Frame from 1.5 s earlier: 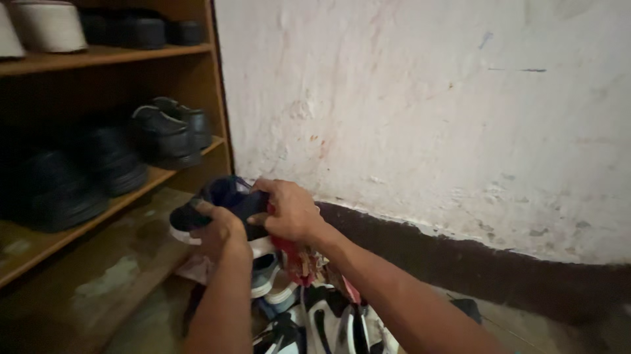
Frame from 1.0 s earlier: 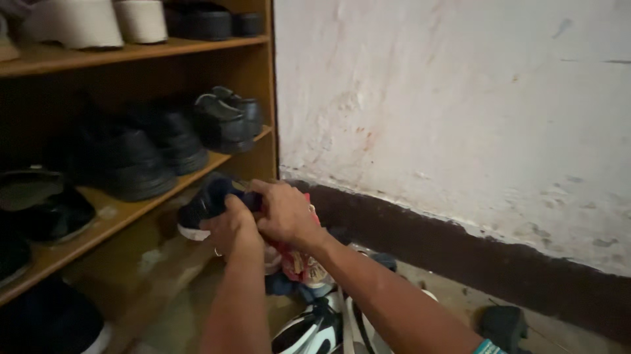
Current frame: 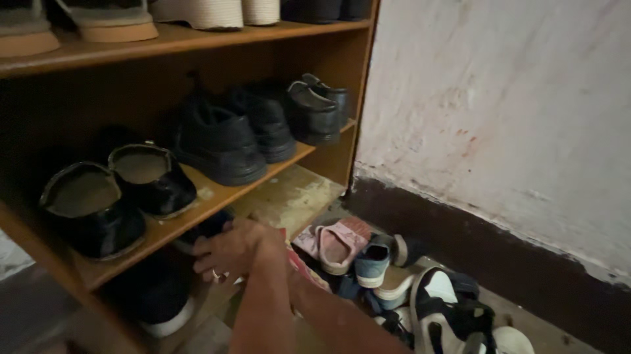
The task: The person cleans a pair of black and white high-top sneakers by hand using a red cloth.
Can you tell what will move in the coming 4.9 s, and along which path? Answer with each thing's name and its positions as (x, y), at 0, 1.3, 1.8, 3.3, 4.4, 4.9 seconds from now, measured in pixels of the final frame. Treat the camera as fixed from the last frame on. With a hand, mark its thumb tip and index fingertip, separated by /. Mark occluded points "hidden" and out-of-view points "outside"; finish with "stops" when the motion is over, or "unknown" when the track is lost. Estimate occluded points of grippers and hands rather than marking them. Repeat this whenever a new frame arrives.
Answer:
navy shoe with white sole: (205, 231) (205, 264) (201, 259) (236, 265) (236, 265) hidden
red patterned cloth: (304, 270) (239, 307) (245, 294) (358, 300) (462, 302) (491, 298)
left hand: (232, 226)/(207, 248) (241, 222)/(216, 248) (245, 218)/(215, 243) (311, 223)/(307, 244) (422, 225)/(423, 234) (461, 236)/(465, 244)
right hand: (242, 237)/(223, 235) (245, 228)/(213, 247) (238, 237)/(216, 250) (319, 233)/(318, 223) (441, 233)/(439, 230) (496, 223)/(499, 225)

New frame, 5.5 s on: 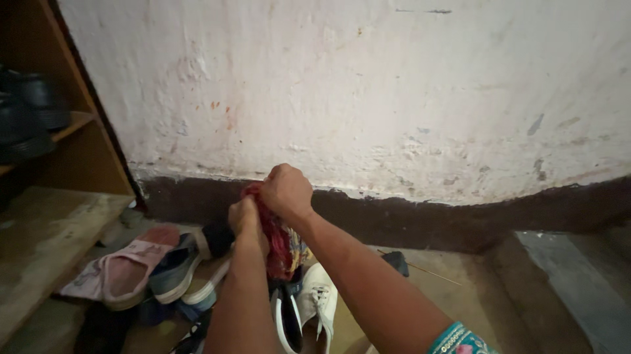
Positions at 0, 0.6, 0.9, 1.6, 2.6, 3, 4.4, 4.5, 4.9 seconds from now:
red patterned cloth: (279, 238) (292, 229) (296, 215) (323, 282) (301, 285) (305, 251) (295, 247) (296, 249) (288, 259)
black and white high-top sneaker: (286, 317) (286, 317) (286, 317) (285, 307) (278, 302) (278, 282) (281, 290) (278, 292) (261, 287)
left hand: (252, 195)/(260, 200) (254, 186)/(266, 191) (267, 176)/(275, 170) (288, 244)/(286, 254) (273, 237)/(265, 241) (258, 199)/(268, 219) (270, 201)/(255, 215) (273, 201)/(254, 217) (267, 205)/(256, 223)
right hand: (270, 180)/(272, 183) (282, 168)/(288, 174) (284, 186)/(282, 182) (305, 276)/(309, 262) (274, 282)/(269, 276) (279, 224)/(292, 215) (271, 210)/(281, 212) (274, 213)/(282, 211) (262, 219)/(270, 220)

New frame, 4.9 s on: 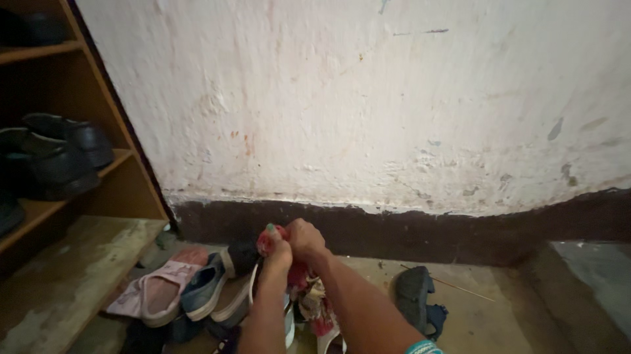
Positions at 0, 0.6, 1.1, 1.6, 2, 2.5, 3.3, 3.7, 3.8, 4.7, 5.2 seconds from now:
red patterned cloth: (304, 277) (290, 288) (285, 288) (290, 288) (294, 293) (302, 257) (288, 206) (326, 235) (331, 237) (283, 195) (321, 228)
black and white high-top sneaker: (284, 305) (273, 298) (269, 300) (270, 309) (265, 290) (242, 260) (241, 246) (246, 235) (245, 231) (234, 236) (211, 227)
left hand: (285, 225)/(276, 242) (254, 240)/(257, 260) (242, 245)/(254, 260) (240, 259)/(267, 264) (238, 263)/(264, 277) (223, 262)/(239, 261) (283, 246)/(274, 249) (290, 250)/(281, 247) (279, 248)/(269, 242) (284, 235)/(278, 232) (228, 222)/(229, 234)
right hand: (277, 239)/(286, 239) (266, 271)/(272, 265) (257, 268)/(261, 264) (273, 279)/(275, 269) (280, 290)/(274, 282) (306, 226)/(305, 220) (271, 223)/(268, 205) (325, 183)/(327, 174) (336, 181)/(338, 178) (273, 182)/(277, 170) (337, 166)/(341, 163)

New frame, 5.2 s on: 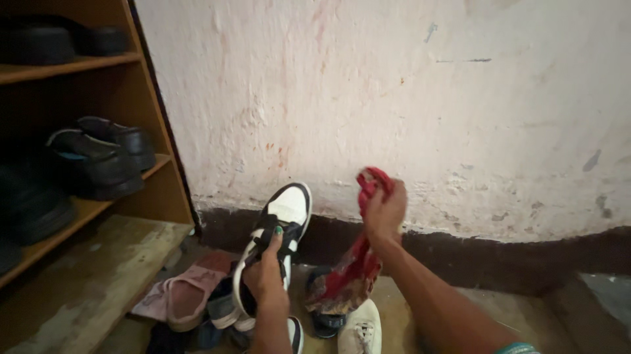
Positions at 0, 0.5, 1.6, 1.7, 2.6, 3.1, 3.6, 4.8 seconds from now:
red patterned cloth: (361, 246) (323, 224) (339, 245) (342, 254) (336, 217) (336, 209) (342, 202) (363, 203)
black and white high-top sneaker: (274, 241) (288, 263) (289, 250) (296, 250) (295, 245) (266, 205) (281, 221) (268, 205)
left hand: (274, 235)/(271, 246) (290, 264)/(292, 264) (298, 262)/(295, 262) (302, 269)/(298, 270) (280, 224)/(286, 227) (301, 214)/(290, 234) (319, 223)/(304, 239) (280, 220)/(281, 214)
right hand: (380, 186)/(383, 183) (310, 220)/(311, 202) (319, 204)/(314, 189) (332, 198)/(329, 186) (333, 167)/(342, 157) (342, 152)/(351, 138) (329, 177)/(327, 157) (382, 138)/(379, 126)

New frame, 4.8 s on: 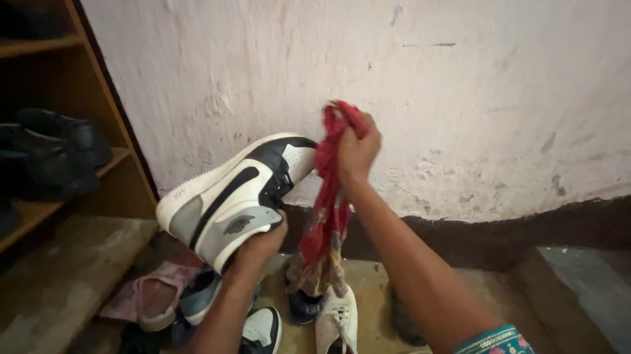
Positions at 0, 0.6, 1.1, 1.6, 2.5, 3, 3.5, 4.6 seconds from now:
red patterned cloth: (330, 192) (319, 212) (278, 166) (329, 197) (328, 221) (284, 184) (330, 214) (326, 193)
black and white high-top sneaker: (237, 197) (227, 191) (224, 205) (232, 191) (239, 191) (223, 204) (227, 188) (264, 190)
left hand: (250, 211)/(251, 205) (225, 230)/(241, 209) (242, 222)/(254, 205) (231, 222)/(245, 201) (245, 220)/(255, 204) (250, 220)/(257, 205) (270, 199)/(267, 203) (267, 180)/(270, 179)
right hand: (348, 125)/(344, 112) (332, 149)/(324, 147) (263, 156)/(251, 135) (353, 122)/(349, 118) (349, 145)/(348, 147) (271, 145)/(263, 125) (359, 138)/(354, 131) (342, 100)/(335, 98)

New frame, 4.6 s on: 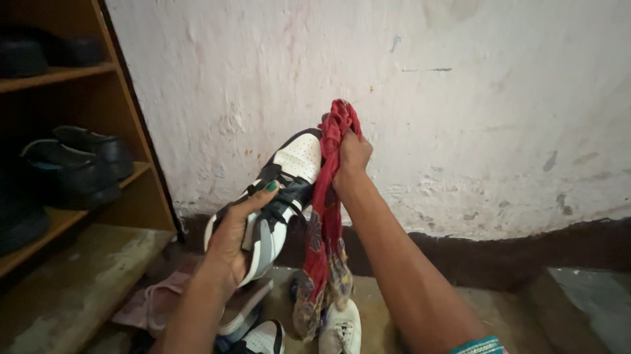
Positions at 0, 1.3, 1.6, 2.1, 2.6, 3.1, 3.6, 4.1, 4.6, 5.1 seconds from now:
red patterned cloth: (327, 206) (335, 217) (291, 218) (321, 221) (291, 223) (325, 229) (287, 232) (320, 238) (292, 232) (321, 221)
black and white high-top sneaker: (268, 202) (244, 200) (235, 214) (249, 205) (231, 219) (242, 214) (226, 222) (223, 212) (220, 218) (233, 209)
left hand: (271, 192)/(274, 192) (251, 210)/(246, 216) (254, 216)/(246, 222) (269, 221)/(269, 225) (270, 221)/(263, 224) (272, 224)/(264, 219) (273, 235)/(269, 222) (261, 223)/(258, 221) (268, 234)/(262, 229) (238, 216)/(237, 220)
right hand: (343, 121)/(336, 119) (364, 132)/(360, 120) (264, 181)/(253, 158) (346, 147)/(346, 143) (279, 173)/(273, 156) (352, 157)/(356, 148) (283, 179)/(279, 166) (352, 174)/(353, 183) (294, 178)/(294, 164) (354, 164)/(355, 164)

